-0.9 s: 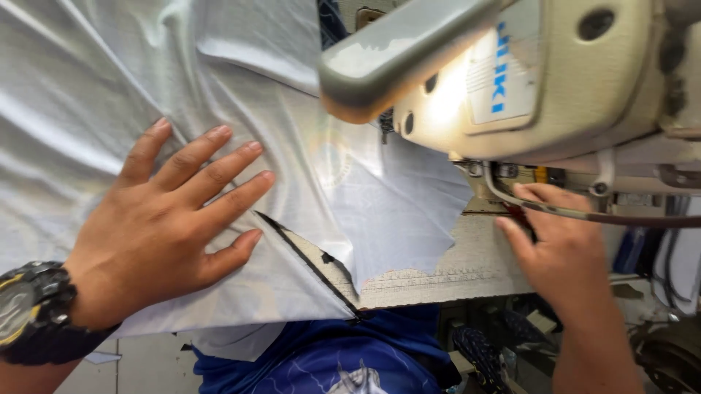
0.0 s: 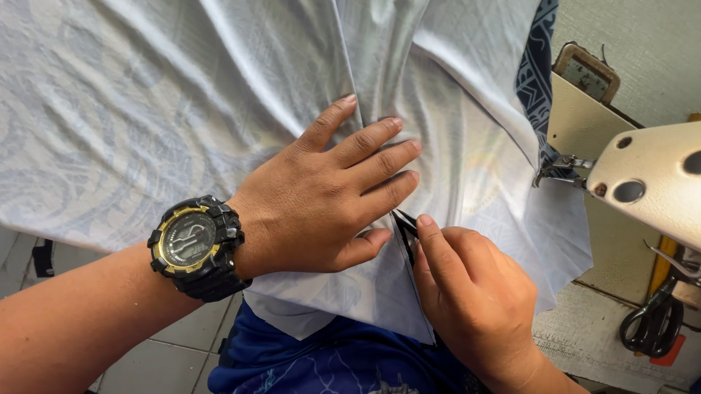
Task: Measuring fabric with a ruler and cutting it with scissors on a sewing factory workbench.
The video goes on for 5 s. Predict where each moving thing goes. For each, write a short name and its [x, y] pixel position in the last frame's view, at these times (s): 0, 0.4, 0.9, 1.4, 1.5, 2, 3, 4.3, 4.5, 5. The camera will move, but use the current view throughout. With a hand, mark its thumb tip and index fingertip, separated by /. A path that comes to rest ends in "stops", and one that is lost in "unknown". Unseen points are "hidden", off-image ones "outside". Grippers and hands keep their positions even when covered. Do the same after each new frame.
small black and red thread snips: [415, 233] [408, 228] [402, 227] [399, 228] [403, 231] [412, 251] [408, 246] stops
right hand: [424, 236]/[424, 219] [419, 233]/[418, 217] [420, 239]/[411, 221] [423, 237]/[408, 217] [424, 242]/[413, 222] [413, 256]/[424, 232] [412, 245]/[417, 225] [407, 242]/[411, 221] stops

